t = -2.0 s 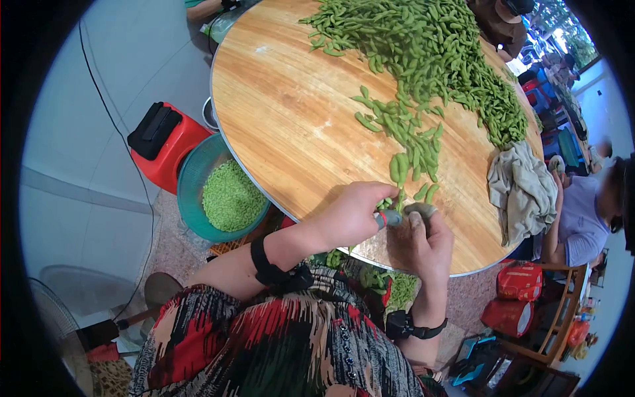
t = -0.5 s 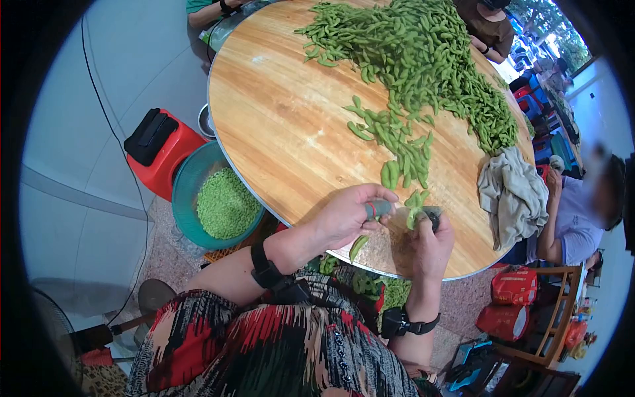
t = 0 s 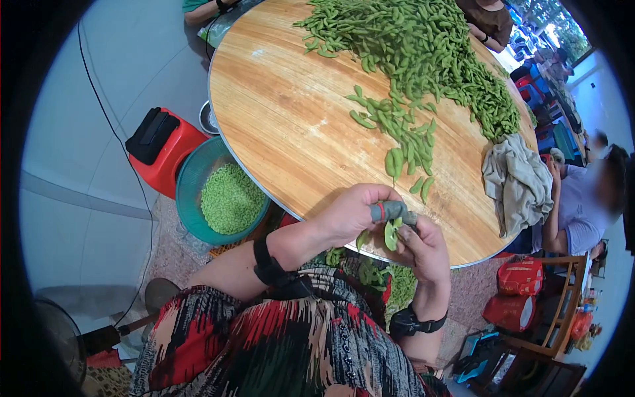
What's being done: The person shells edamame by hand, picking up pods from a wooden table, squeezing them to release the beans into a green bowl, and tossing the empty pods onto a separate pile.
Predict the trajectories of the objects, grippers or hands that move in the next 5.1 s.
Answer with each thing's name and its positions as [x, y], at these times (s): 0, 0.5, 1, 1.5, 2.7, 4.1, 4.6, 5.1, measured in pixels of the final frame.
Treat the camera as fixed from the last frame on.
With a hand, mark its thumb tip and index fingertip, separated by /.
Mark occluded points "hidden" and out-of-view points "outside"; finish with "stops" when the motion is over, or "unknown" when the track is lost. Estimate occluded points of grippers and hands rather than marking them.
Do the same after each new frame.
green edamame pod: [392, 234] [387, 224] [376, 234] hidden hidden hidden hidden hidden
green edamame pod: [416, 186] [416, 186] [416, 186] [399, 215] [389, 217] [375, 249] stops
green edamame pod: [427, 189] [427, 189] [427, 189] [427, 189] [427, 189] [426, 181] [397, 213] [394, 224]
left hand: [401, 208]/[402, 208] [396, 208]/[397, 206] [386, 213]/[390, 213] [400, 201]/[399, 202] [401, 217]/[400, 210] [256, 157]/[260, 140] [397, 194]/[400, 196] [406, 210]/[397, 209]
right hand: [400, 227]/[396, 230] [398, 215]/[397, 221] [419, 195]/[427, 199] [416, 221]/[399, 236] [399, 223]/[393, 223] [425, 194]/[426, 185] [409, 213]/[397, 226] [405, 221]/[393, 230]

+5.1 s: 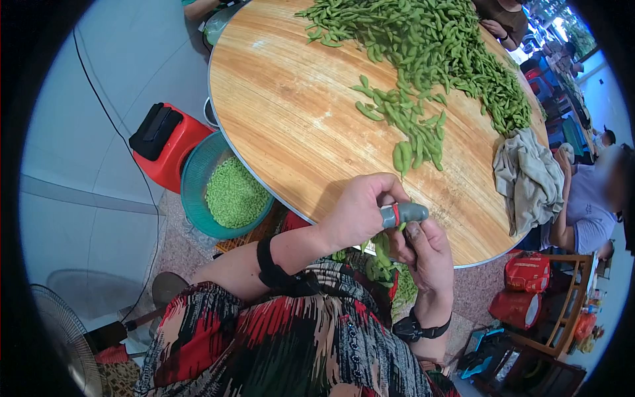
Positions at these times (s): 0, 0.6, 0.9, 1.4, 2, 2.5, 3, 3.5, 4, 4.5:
green edamame pod: [401, 225] [403, 182] [407, 187] [401, 186] hidden hidden hidden hidden hidden hidden
green edamame pod: hidden hidden hidden [419, 176] [412, 203] [399, 212] [396, 219] [391, 218] [376, 208] hidden
plump green edamame pod: [407, 156] [407, 156] [407, 156] [407, 156] [407, 156] [407, 156] [407, 156] [407, 156] [403, 162] [414, 202]
left hand: [414, 210]/[405, 209] [408, 200]/[412, 188] [408, 181]/[414, 172] [404, 201]/[401, 190] [401, 193]/[403, 188] [405, 191]/[407, 192] [400, 192]/[405, 195] [401, 206]/[402, 196] [370, 196]/[382, 192] [393, 211]/[415, 192]
right hand: [412, 221]/[400, 230] [417, 206]/[410, 210] [418, 191]/[411, 196] [419, 184]/[416, 185] [424, 192]/[418, 196] [420, 197]/[417, 202] [408, 213]/[397, 215] [403, 207]/[396, 208] [404, 180]/[416, 175] [420, 205]/[427, 201]

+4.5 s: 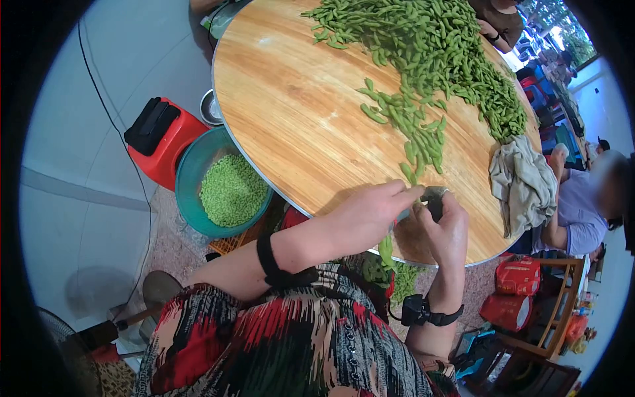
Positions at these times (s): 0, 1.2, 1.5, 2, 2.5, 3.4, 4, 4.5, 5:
plump green edamame pod: [417, 202] [413, 196] [414, 194] [409, 213] hidden hidden hidden hidden hidden
green edamame pod: hidden hidden hidden hidden hidden [393, 205] [405, 195] [409, 204] [408, 187]
left hand: [400, 211]/[420, 192] [423, 183]/[423, 191] [420, 188]/[418, 174] [425, 199]/[434, 180] [420, 223]/[438, 193] [382, 181]/[387, 171] [409, 181]/[409, 185] [415, 195]/[415, 200] [412, 200]/[415, 190]
right hand: [423, 206]/[430, 202] [416, 207]/[407, 207] [424, 194]/[416, 195] [440, 190]/[434, 186] [425, 201]/[423, 191] [401, 216]/[411, 211] [424, 203]/[407, 212] [418, 205]/[407, 206] [419, 203]/[409, 202]

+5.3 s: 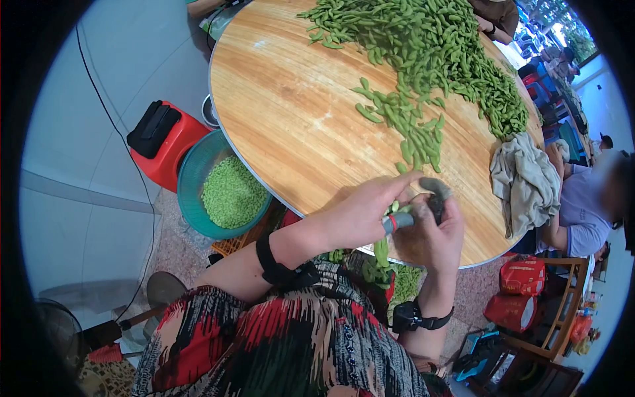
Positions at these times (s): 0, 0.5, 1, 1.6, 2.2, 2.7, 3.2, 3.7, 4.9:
short green edamame pod: [402, 169] [402, 169] [392, 174] [394, 206] [397, 222] [397, 206] [391, 185] hidden hidden
green edamame pod: [404, 209] [402, 223] hidden hidden hidden hidden hidden hidden hidden
green edamame pod: hidden hidden hidden hidden hidden hidden [422, 169] [415, 207] [402, 186]
left hand: [410, 213]/[423, 185] [403, 218]/[413, 208] [374, 171]/[381, 163] [393, 191]/[390, 189] [399, 210]/[400, 210] [409, 200]/[405, 194] [387, 182]/[394, 177] [403, 202]/[411, 191] [408, 207]/[402, 200]
right hand: [420, 202]/[420, 189] [419, 202]/[419, 195] [400, 184]/[408, 180] [412, 209]/[398, 218] [408, 218]/[392, 216] [412, 200]/[405, 204] [416, 171]/[429, 172] [424, 206]/[412, 205] [408, 211]/[400, 213]

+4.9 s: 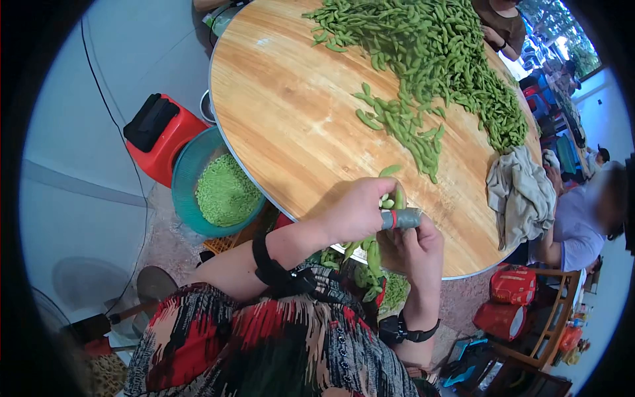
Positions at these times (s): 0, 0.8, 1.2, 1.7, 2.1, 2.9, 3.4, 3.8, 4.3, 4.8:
green edamame pod: [399, 197] [403, 196] [401, 222] hidden hidden hidden hidden hidden hidden hidden
green edamame pod: hidden hidden hidden [412, 200] [398, 222] [385, 237] [362, 209] hidden hidden hidden
green edamame pod: hidden hidden hidden hidden hidden [392, 187] [389, 185] [391, 211] [389, 224] [379, 225]
left hand: [404, 217]/[398, 210] [400, 208]/[410, 186] [403, 219]/[415, 205] [407, 197]/[418, 192] [407, 202]/[412, 200] [398, 223]/[396, 217] [360, 199]/[373, 189] [388, 205]/[392, 200] [386, 210]/[390, 211] [385, 214]/[384, 208]
right hand: [403, 222]/[396, 223] [417, 198]/[415, 200] [412, 214]/[413, 208] [416, 204]/[419, 199] [416, 212]/[413, 213] [397, 224]/[390, 224] [399, 194]/[402, 185] [392, 219]/[391, 215] [400, 224]/[390, 232] [396, 218]/[386, 224]

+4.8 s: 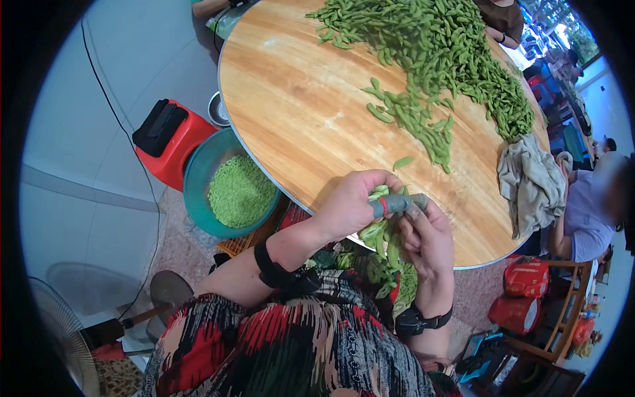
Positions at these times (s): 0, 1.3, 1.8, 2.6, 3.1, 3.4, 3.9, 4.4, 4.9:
small green edamame pod: [403, 163] [414, 189] [409, 187] [411, 205] [413, 182] [417, 191] [417, 191] hidden hidden
left hand: [401, 203]/[400, 197] [408, 178]/[406, 176] [405, 178]/[402, 174] [412, 200]/[412, 188] [410, 196]/[422, 173] [415, 194]/[418, 182] [413, 200]/[416, 190] [308, 130]/[313, 125] [225, 162]/[226, 148]
right hand: [413, 207]/[403, 212] [424, 188]/[413, 202] [427, 189]/[412, 199] [422, 206]/[416, 209] [419, 202]/[421, 207] [423, 200]/[420, 204] [425, 203]/[424, 206] [403, 262]/[396, 255] [390, 112]/[391, 110]

